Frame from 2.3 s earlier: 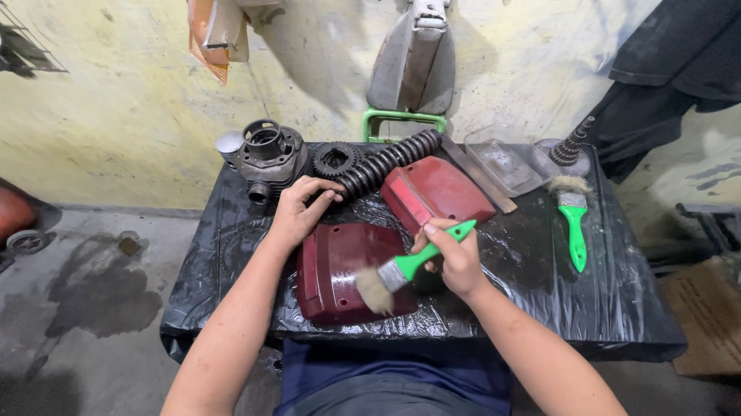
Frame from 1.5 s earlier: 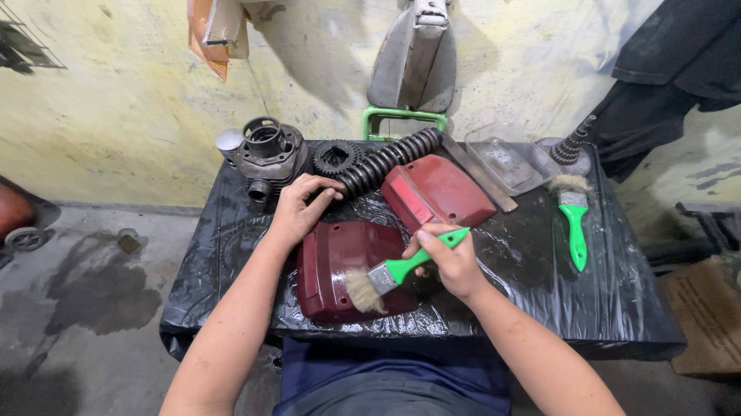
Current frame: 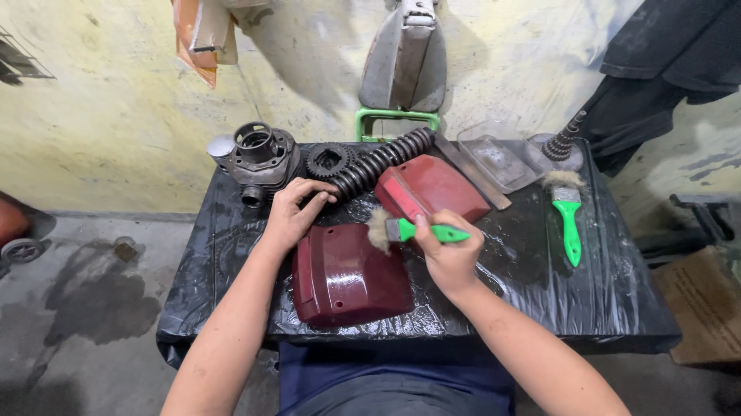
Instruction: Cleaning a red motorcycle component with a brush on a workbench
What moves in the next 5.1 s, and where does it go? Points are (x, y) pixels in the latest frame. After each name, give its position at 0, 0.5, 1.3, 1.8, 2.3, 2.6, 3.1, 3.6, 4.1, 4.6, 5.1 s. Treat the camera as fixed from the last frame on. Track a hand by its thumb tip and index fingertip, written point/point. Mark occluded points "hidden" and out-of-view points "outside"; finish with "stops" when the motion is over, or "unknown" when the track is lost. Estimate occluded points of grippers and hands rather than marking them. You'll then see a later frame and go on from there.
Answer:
green-handled paintbrush: (415, 231) (405, 229) (388, 233) (395, 232) (403, 229) (387, 207) (396, 211) (385, 208) (391, 211) (401, 208) (376, 210)
right hand: (417, 214)/(424, 228) (393, 224)/(403, 231) (382, 235)/(387, 238) (394, 229)/(397, 237) (403, 218)/(409, 231) (394, 173)/(393, 196) (389, 179)/(398, 204) (387, 180)/(387, 202) (390, 185)/(394, 206) (402, 173)/(406, 195) (369, 200)/(375, 204)

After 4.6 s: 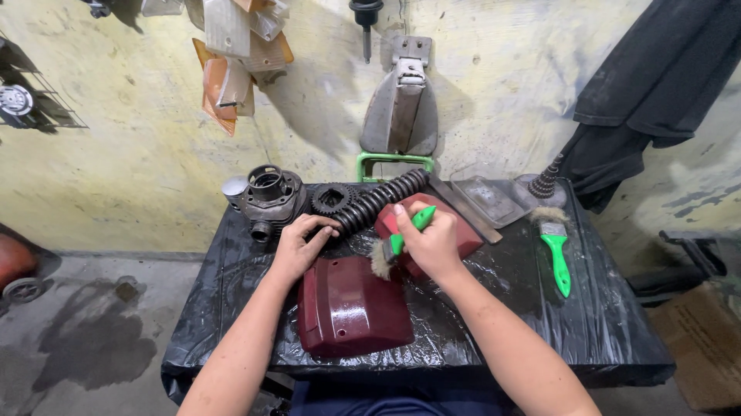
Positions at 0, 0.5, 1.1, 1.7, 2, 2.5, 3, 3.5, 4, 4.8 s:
green-handled paintbrush: (401, 239) (377, 240) (369, 280) (387, 238) (380, 247) (402, 253) (368, 279) (405, 278) (394, 263) (387, 251)
right hand: (400, 207)/(405, 227) (371, 231)/(377, 235) (366, 243)/(375, 261) (386, 220)/(393, 238) (380, 227)/(387, 242) (396, 223)/(413, 242) (365, 261)/(378, 268) (383, 252)/(412, 264) (381, 235)/(401, 254) (387, 221)/(401, 241)

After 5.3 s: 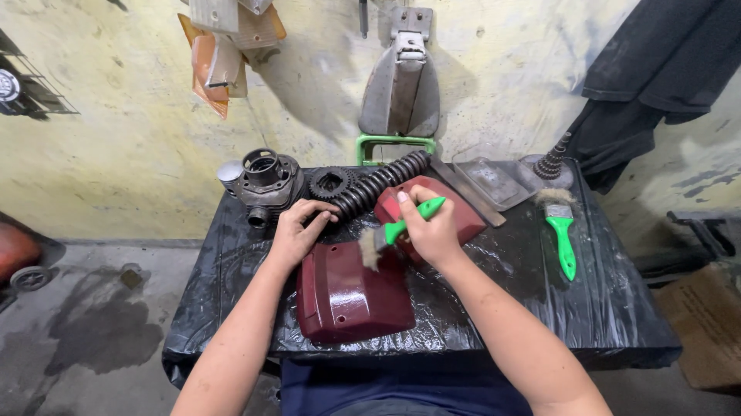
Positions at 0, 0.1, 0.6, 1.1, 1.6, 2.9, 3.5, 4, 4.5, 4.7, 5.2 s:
green-handled paintbrush: (398, 229) (394, 227) (404, 226) (398, 226) (391, 226) (362, 267) (361, 247) (364, 283) (367, 249) (367, 277) (387, 225)
right hand: (405, 194)/(406, 217) (401, 193)/(403, 216) (410, 190)/(410, 208) (404, 194)/(405, 213) (398, 198)/(396, 217) (362, 239)/(369, 250) (363, 231)/(363, 236) (357, 259)/(363, 267) (368, 231)/(371, 239) (359, 250)/(367, 261) (389, 204)/(393, 220)

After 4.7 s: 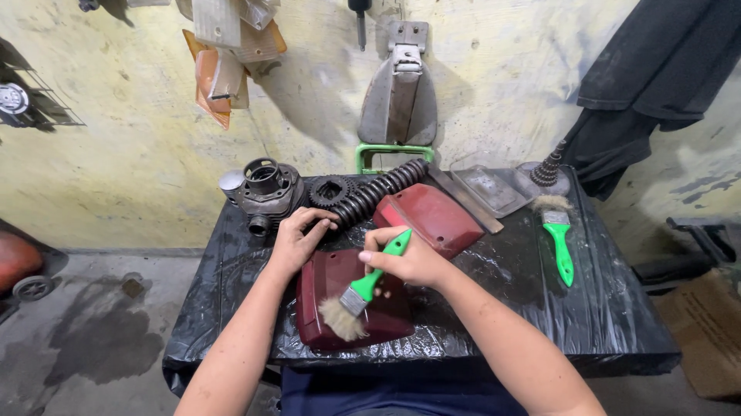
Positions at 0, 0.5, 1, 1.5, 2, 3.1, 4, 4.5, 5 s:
green-handled paintbrush: (366, 284) (386, 233) (380, 235) (380, 251) (392, 264) (403, 251) (395, 256) (384, 241) (400, 245)
right hand: (358, 257)/(366, 268) (387, 211)/(391, 228) (381, 215)/(382, 231) (385, 220)/(386, 237) (383, 230)/(388, 249) (397, 224)/(409, 238) (377, 238)/(394, 246) (391, 218)/(397, 242) (403, 208)/(412, 231)

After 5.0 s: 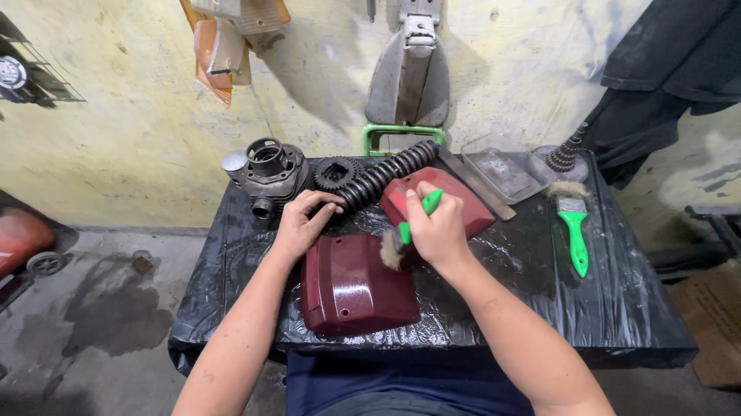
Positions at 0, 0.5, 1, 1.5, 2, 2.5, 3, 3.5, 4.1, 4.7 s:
green-handled paintbrush: (409, 230) (399, 223) (373, 231) (387, 219) (405, 218) (379, 228) (392, 216) (388, 217) (387, 228) (394, 261)
left hand: (333, 204)/(343, 201) (333, 205)/(343, 200) (332, 203)/(343, 200) (327, 200)/(334, 171) (325, 204)/(328, 197) (311, 224)/(320, 205) (320, 221)/(325, 207) stops
right hand: (413, 192)/(422, 216) (399, 194)/(407, 218) (370, 213)/(377, 227) (390, 202)/(391, 214) (412, 189)/(411, 213) (391, 198)/(386, 217) (405, 194)/(399, 209) (393, 195)/(392, 208) (391, 199)/(398, 223) (383, 224)/(402, 253)

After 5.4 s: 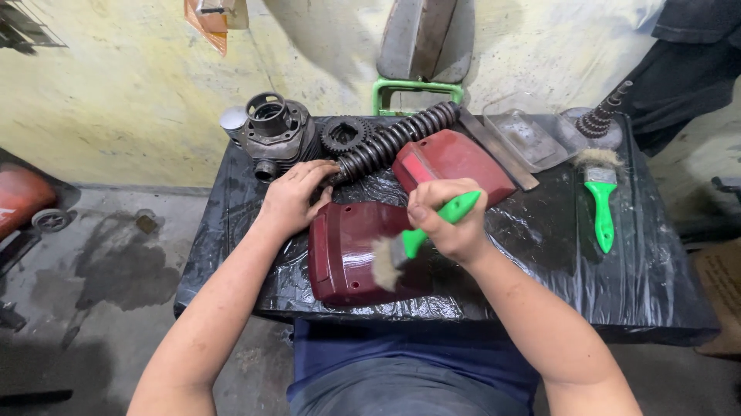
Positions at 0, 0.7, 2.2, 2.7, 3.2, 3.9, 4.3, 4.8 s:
green-handled paintbrush: (420, 237) (425, 228) (430, 249) (423, 266) (422, 261) (419, 208) (432, 206) (427, 223)
right hand: (404, 205)/(427, 228) (404, 192)/(436, 212) (404, 237)/(427, 245) (395, 257)/(419, 261) (399, 252)/(421, 260) (414, 192)/(419, 204) (429, 187)/(434, 199) (416, 199)/(435, 215)

